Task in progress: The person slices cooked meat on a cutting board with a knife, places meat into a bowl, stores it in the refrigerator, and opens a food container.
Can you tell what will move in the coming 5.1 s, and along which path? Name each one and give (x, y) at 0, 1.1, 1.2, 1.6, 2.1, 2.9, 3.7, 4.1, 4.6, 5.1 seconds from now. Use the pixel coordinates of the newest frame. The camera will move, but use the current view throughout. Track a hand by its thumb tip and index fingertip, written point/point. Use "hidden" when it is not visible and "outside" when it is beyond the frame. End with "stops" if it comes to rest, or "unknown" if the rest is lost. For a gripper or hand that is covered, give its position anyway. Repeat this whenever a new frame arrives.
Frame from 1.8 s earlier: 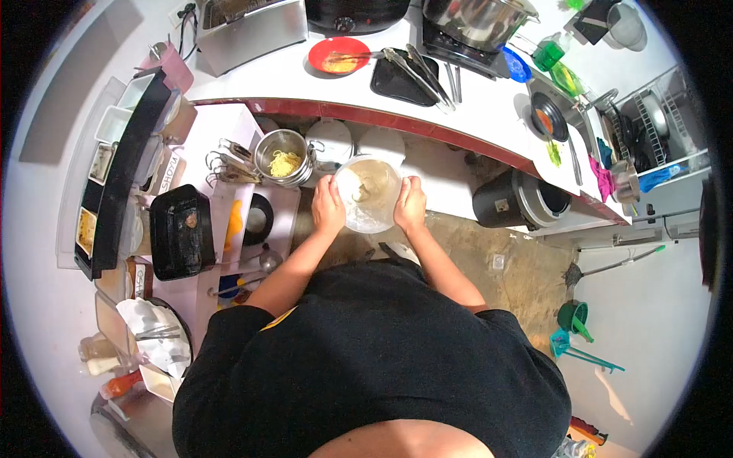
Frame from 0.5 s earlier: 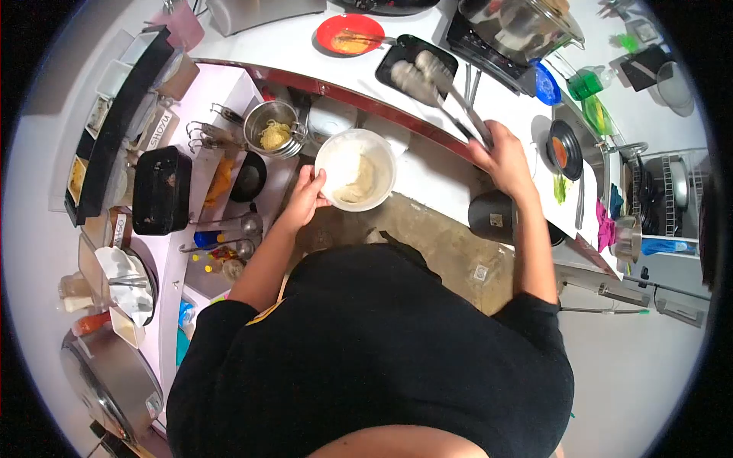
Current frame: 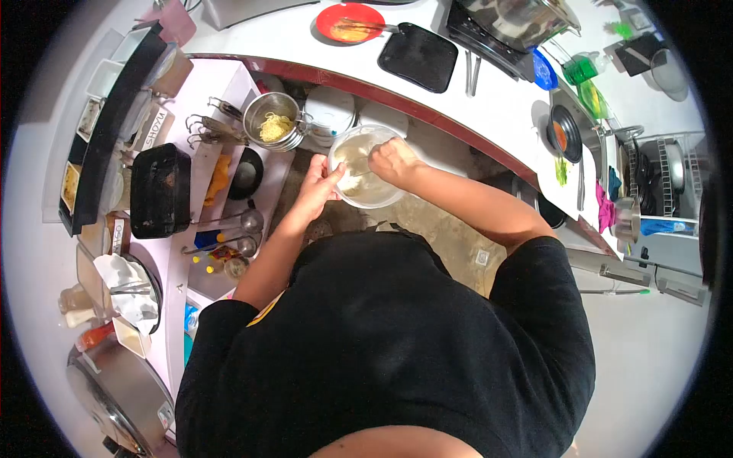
clear plastic tub: (368, 167) (220, 37) (215, 37) (202, 41) (201, 44) (225, 56) (222, 42) (201, 17) (190, 23) (183, 36)
large metal tongs: (364, 164) hidden hidden outside outside (208, 53) (209, 16) outside outside outside
left hand: (346, 163)/(339, 165) (157, 27)/(184, 32) (156, 38)/(179, 43) (145, 57)/(166, 59) (149, 61)/(169, 65) (174, 59)/(185, 71) (168, 48)/(185, 61) (145, 11)/(171, 21) (139, 35)/(158, 41) (136, 55)/(153, 60)

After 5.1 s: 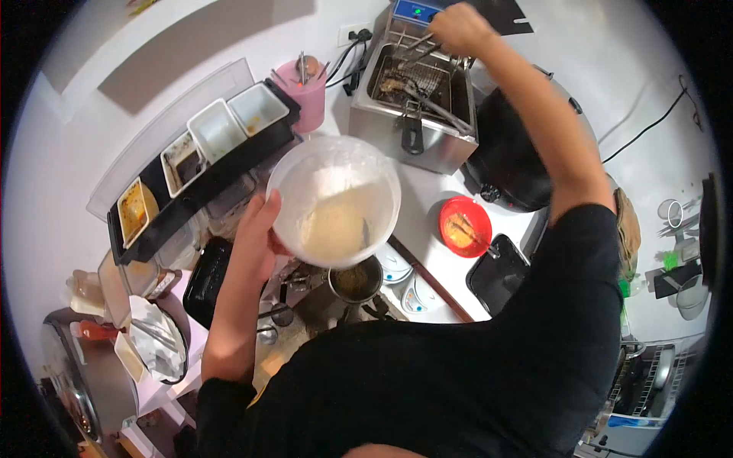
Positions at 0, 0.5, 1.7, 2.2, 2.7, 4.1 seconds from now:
clear plastic tub: (334, 202) (372, 232) (337, 178) (307, 181) (288, 195) (444, 376)
large metal tongs: (421, 49) (395, 257) (453, 53) (420, 63) (303, 165) (452, 416)
left hand: (275, 189)/(288, 193) (310, 237)/(303, 228) (275, 158)/(297, 168) (259, 179)/(266, 195) (234, 181)/(242, 194) (435, 392)/(436, 378)
right hand: (450, 40)/(444, 30) (476, 258)/(452, 230) (511, 60)/(524, 51) (449, 65)/(452, 49) (357, 153)/(367, 126) (483, 409)/(483, 407)

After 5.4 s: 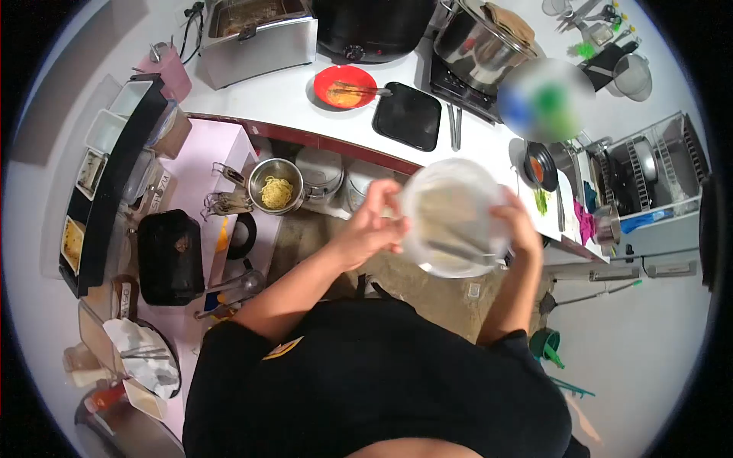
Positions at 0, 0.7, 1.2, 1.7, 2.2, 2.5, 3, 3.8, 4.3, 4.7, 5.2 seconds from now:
clear plastic tub: (454, 218) (517, 139) stops
small metal tongs: (361, 89) (361, 89) (353, 89) (378, 59) (343, 62) (369, 62) (339, 72) (368, 81) (307, 88) (362, 60) (293, 78)
black rectangular plastic container: (171, 256) (169, 260) (164, 270) (294, 84) (304, 62) (295, 64) (306, 64) (286, 69) (298, 60) (285, 67) (292, 68)
left hand: (411, 216)/(401, 190) (172, 297)/(181, 300) (183, 336)/(160, 314) (276, 115)/(258, 118) (298, 84)/(278, 88) (292, 88)/(272, 90) (300, 95)/(277, 95) (287, 104)/(264, 106) (293, 99)/(272, 99) (280, 102)/(260, 105) (278, 102)/(265, 99)
right hand: (497, 207)/(495, 192) (587, 144)/(584, 155) (363, 91)/(368, 85) (407, 65)/(399, 58) (371, 70)/(369, 68) (392, 69)/(393, 69) (358, 77)/(361, 79) (383, 86)/(386, 86) (323, 96)/(327, 93) (378, 75)/(382, 75) (317, 84)/(314, 80)

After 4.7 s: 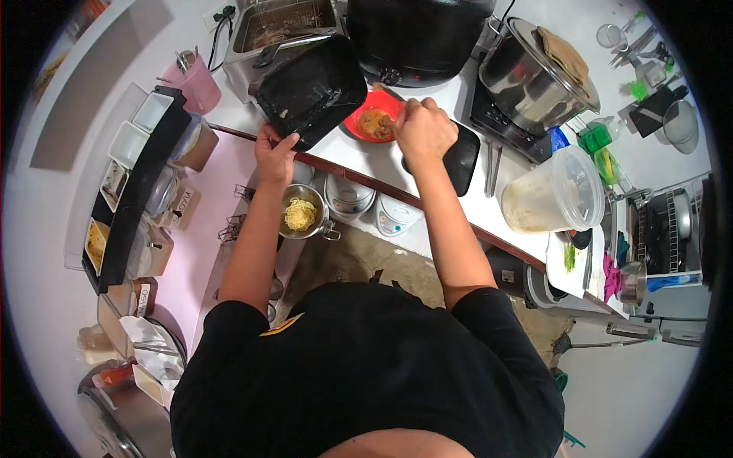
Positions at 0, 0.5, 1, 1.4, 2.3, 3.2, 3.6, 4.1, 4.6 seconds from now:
small metal tongs: (392, 94) (313, 113) (405, 112) (370, 102) (318, 169) (328, 190) (332, 195) (459, 144) (460, 205)
black rectangular plastic container: (310, 92) (317, 94) (299, 116) (296, 131) (326, 148) (323, 158) (344, 160) (313, 159) (293, 130)
black lid with ice cream label: (456, 158) (456, 158) (456, 158) (456, 158) (471, 135) (450, 171) (443, 159) (443, 159) (454, 171)
left hand: (300, 136)/(278, 138) (297, 138)/(284, 133) (273, 147)/(264, 156) (265, 157)/(262, 163) (276, 168)/(270, 152) (271, 176)/(267, 156) (305, 179)/(296, 151) (267, 168)/(265, 154) (247, 153)/(262, 144)
right hand: (408, 113)/(413, 113) (338, 121)/(336, 117) (422, 126)/(427, 122) (378, 117)/(387, 113) (525, 179)/(532, 180) (475, 192)/(491, 198) (358, 189)/(356, 184) (463, 160)/(466, 161) (452, 225)/(463, 212)

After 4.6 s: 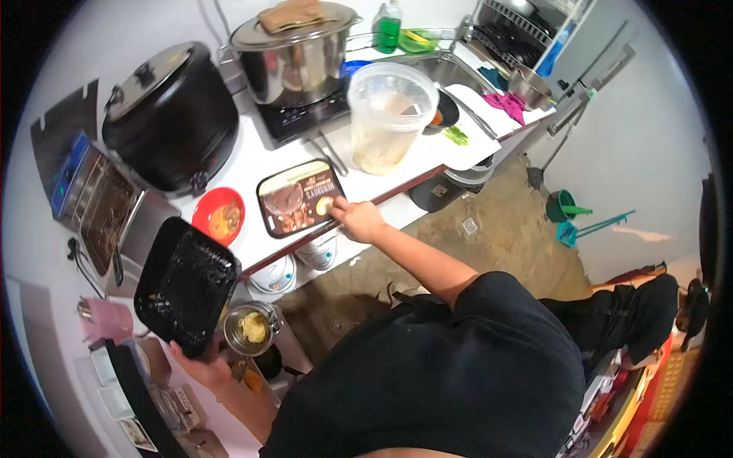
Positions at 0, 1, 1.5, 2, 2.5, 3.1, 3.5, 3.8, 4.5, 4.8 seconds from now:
clear plastic tub: (389, 117) (389, 117) (389, 117) (389, 117) (393, 98) (516, 47) (483, 39) (470, 34) stops
large metal tongs: hidden (427, 107) (427, 107) (427, 107) (430, 84) hidden hidden hidden hidden hidden
small metal tongs: (334, 208) (481, 66) (504, 83) (527, 103) (522, 130) (552, 132) (565, 141) (555, 133) (552, 146) (557, 151)
black rectangular plastic container: (188, 286) (420, 51) (435, 82) (443, 96) stops
black lid with ice cream label: (300, 197) (444, 69) (431, 81) (419, 92) stops
round blue lid: (354, 69) (354, 69) (354, 69) (354, 69) (354, 69) (354, 69) (354, 69) (354, 69) (390, 31) outside
left hand: (173, 344)/(176, 326) (490, 49)/(461, 47) (471, 65)/(455, 73) (395, 110)/(375, 132) (371, 89)/(355, 91) (518, 28)/(508, 32) (485, 26)/(478, 32) (495, 38)/(486, 45) (410, 26)/(401, 25) outside
right hand: (341, 231)/(338, 214) (483, 77)/(484, 74) (524, 117)/(522, 119) (520, 108)/(519, 111) (524, 140)/(521, 141) (552, 140)/(549, 139) (563, 144)/(560, 144) (555, 137)/(552, 139) (551, 149)/(550, 151) (555, 151)/(553, 153)

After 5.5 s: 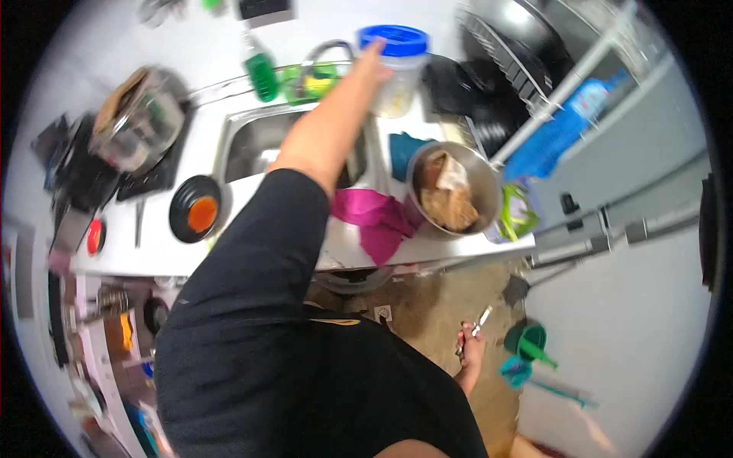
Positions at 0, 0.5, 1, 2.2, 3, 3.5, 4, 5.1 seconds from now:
small metal tongs: (476, 326) (455, 309) hidden (442, 9) (545, 254) (531, 213) (362, 151) (257, 206)
red bowl: (95, 236) (95, 236) (97, 236) (217, 33) (397, 16) stops
left hand: (387, 37)/(382, 49) (85, 167)/(92, 165) (99, 247)/(102, 246) (179, 46)/(190, 46) (380, 10)/(377, 15) (361, 3)/(358, 9) (153, 66)/(148, 85) (157, 251)/(163, 254)
right hand: (466, 327)/(465, 327) (445, 309)/(446, 315) (472, 349)/(471, 355) (428, 31)/(432, 19) (514, 254)/(518, 236) (505, 226)/(512, 211) (365, 182)/(362, 176) (269, 202)/(274, 197)

